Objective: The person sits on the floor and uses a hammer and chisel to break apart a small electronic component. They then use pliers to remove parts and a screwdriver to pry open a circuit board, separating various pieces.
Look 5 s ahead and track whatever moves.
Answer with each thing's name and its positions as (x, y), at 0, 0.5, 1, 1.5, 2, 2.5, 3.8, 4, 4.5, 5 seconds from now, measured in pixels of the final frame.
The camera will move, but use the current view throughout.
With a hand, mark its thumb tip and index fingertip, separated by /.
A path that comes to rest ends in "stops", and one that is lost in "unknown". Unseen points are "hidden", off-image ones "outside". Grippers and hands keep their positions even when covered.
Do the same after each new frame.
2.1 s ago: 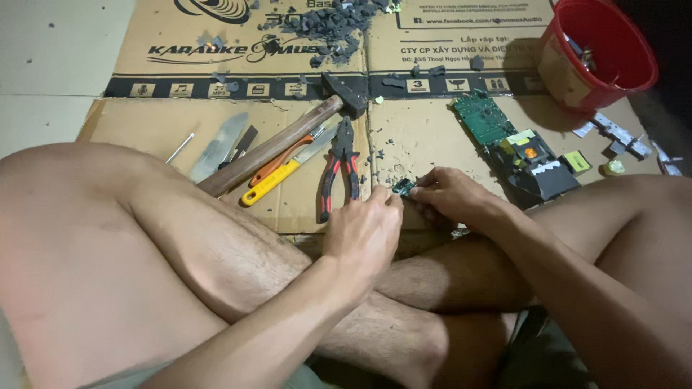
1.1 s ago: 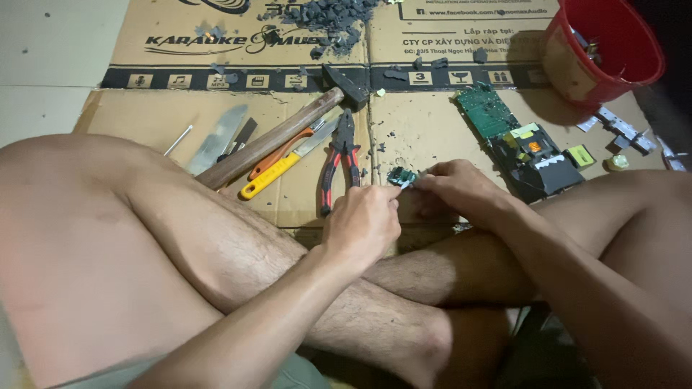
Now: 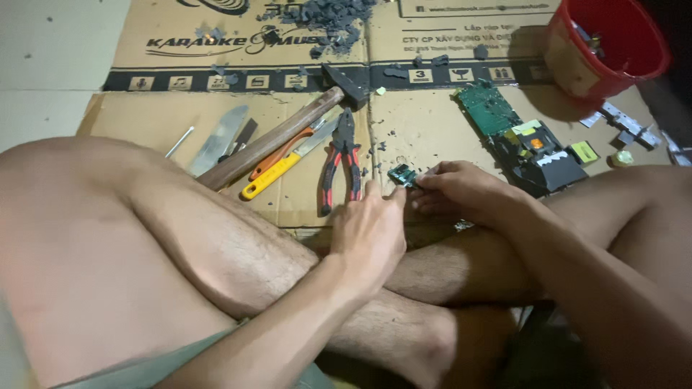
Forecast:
left hand: (378, 225)/(398, 199) (392, 223)/(402, 197) (405, 207)/(413, 192) (403, 214)/(409, 192) (412, 198)/(418, 186) (409, 213)/(418, 205) (385, 204)/(400, 194) (392, 203)/(406, 197) (394, 204)/(406, 195) (398, 207)/(402, 198)
right hand: (414, 176)/(418, 183) (410, 178)/(415, 185) (416, 180)/(421, 183) (414, 176)/(419, 184) (419, 179)/(427, 179) (407, 182)/(414, 185) (438, 177)/(433, 166) (430, 184)/(425, 172) (428, 184)/(424, 172) (427, 185)/(429, 175)

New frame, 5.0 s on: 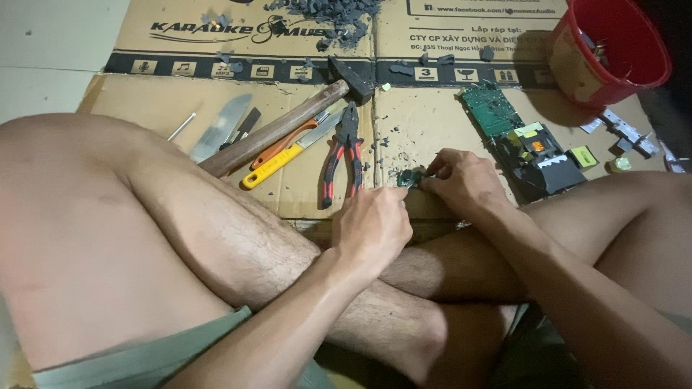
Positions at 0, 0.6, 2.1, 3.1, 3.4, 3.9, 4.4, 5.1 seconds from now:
small green circuit board: (411, 177) (409, 178) (409, 178) (410, 177) (411, 174) (410, 178) (408, 165) (406, 158)
screwdriver with amber handle: hidden hidden hidden hidden (409, 183) (402, 187) (396, 192) (385, 184)
left hand: (397, 204)/(402, 195) (397, 219)/(407, 207) (386, 220)/(398, 212) (398, 202)/(407, 194) (404, 197)/(418, 194) (406, 205)/(414, 199) (395, 199)/(402, 188) (391, 189)/(393, 171)
right hand: (426, 184)/(429, 173) (426, 186)/(428, 174) (421, 186)/(426, 173) (423, 184)/(425, 173) (423, 184)/(426, 172) (425, 183)/(429, 171) (423, 178)/(424, 178) (424, 162)/(425, 171)

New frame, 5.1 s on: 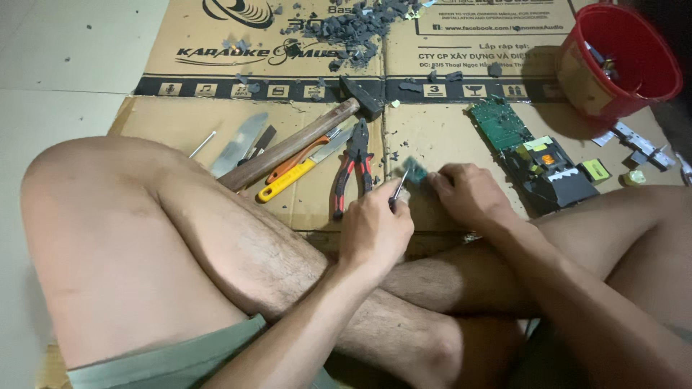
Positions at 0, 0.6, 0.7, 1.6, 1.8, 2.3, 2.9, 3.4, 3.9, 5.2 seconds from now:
small green circuit board: (416, 172) (413, 182) (412, 181) (414, 185) (413, 186) (412, 184) (416, 185) (413, 186) (418, 189) (427, 186)
screwdriver with amber handle: (395, 197) (401, 205) (401, 198) (412, 203) (414, 203) hidden hidden (403, 212) hidden hidden
left hand: (401, 202)/(402, 184) (400, 219)/(411, 208) (398, 214)/(407, 199) (407, 214)/(412, 207) (407, 216)/(416, 209) (416, 217)/(421, 206) (415, 220)/(426, 213) (406, 198)/(416, 204) (409, 212)/(422, 207) (408, 207)/(414, 215)
right hand: (434, 176)/(436, 184) (437, 182)/(446, 185) (424, 185)/(433, 175) (415, 196)/(423, 193) (415, 198)/(425, 194) (414, 198)/(427, 191) (427, 194)/(434, 190) (415, 199)/(424, 194) (418, 198)/(427, 192) (419, 197)/(430, 191)

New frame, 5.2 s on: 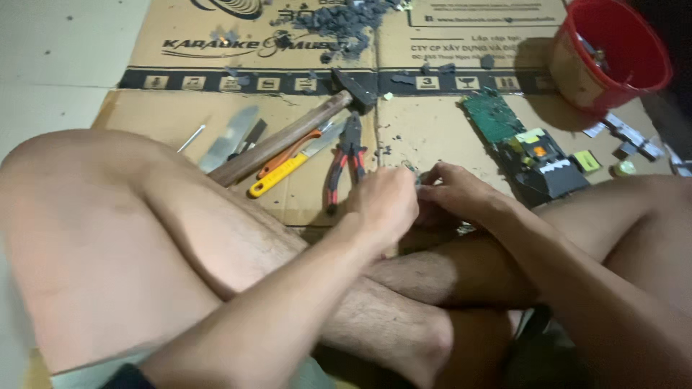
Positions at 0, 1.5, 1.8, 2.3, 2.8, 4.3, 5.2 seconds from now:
knife with yellow handle: (298, 159) (315, 136) (343, 177) (336, 188) (340, 190) (338, 195) (344, 192)
left hand: (401, 201)/(407, 209) (307, 162)/(303, 163) (360, 179)/(364, 184) (367, 192)/(367, 197) (379, 178)/(377, 185) (380, 190)/(379, 195) (388, 189)/(382, 195)
right hand: (413, 191)/(423, 185) (422, 185)/(429, 174) (418, 188)/(423, 177) (424, 178)/(420, 165) (421, 178)/(419, 166) (422, 179)/(424, 169) (418, 185)/(421, 174)

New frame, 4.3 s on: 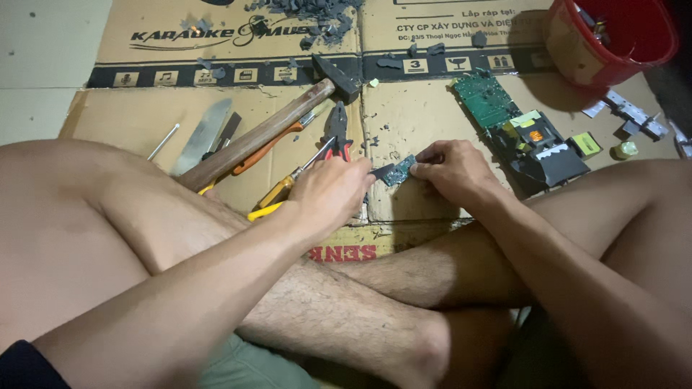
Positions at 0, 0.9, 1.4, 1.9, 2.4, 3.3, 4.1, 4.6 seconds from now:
knife with yellow handle: (322, 192) (329, 188) (331, 188) (337, 179) (333, 187) (326, 189) stops
left hand: (367, 183)/(367, 188) (376, 182)/(370, 189) (375, 182)/(374, 185) (371, 177)/(363, 193) (373, 178)/(378, 171) (369, 186)/(365, 190) (382, 178)/(373, 185) (374, 183)/(370, 185)
right hand: (412, 169)/(415, 158) (408, 175)/(412, 163) (409, 176)/(411, 166) (413, 169)/(417, 160) (401, 178)/(405, 167) (402, 185)/(411, 177) (394, 183)/(401, 170) (395, 184)/(400, 168)

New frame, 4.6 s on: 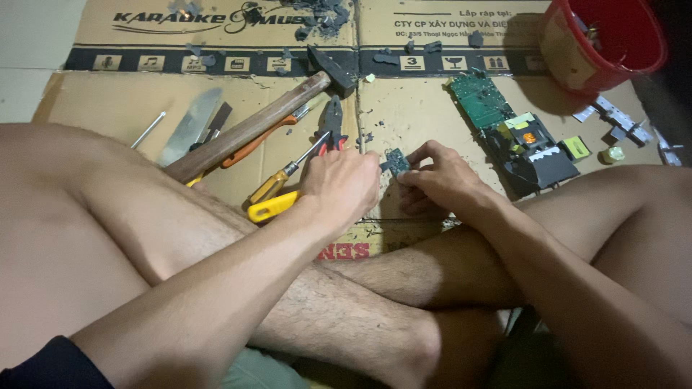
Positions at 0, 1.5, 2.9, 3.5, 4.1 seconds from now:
right hand: (391, 183)/(395, 166) (403, 184)/(408, 169) (394, 183)/(401, 168) (396, 180)/(400, 169) (426, 157)/(419, 124)

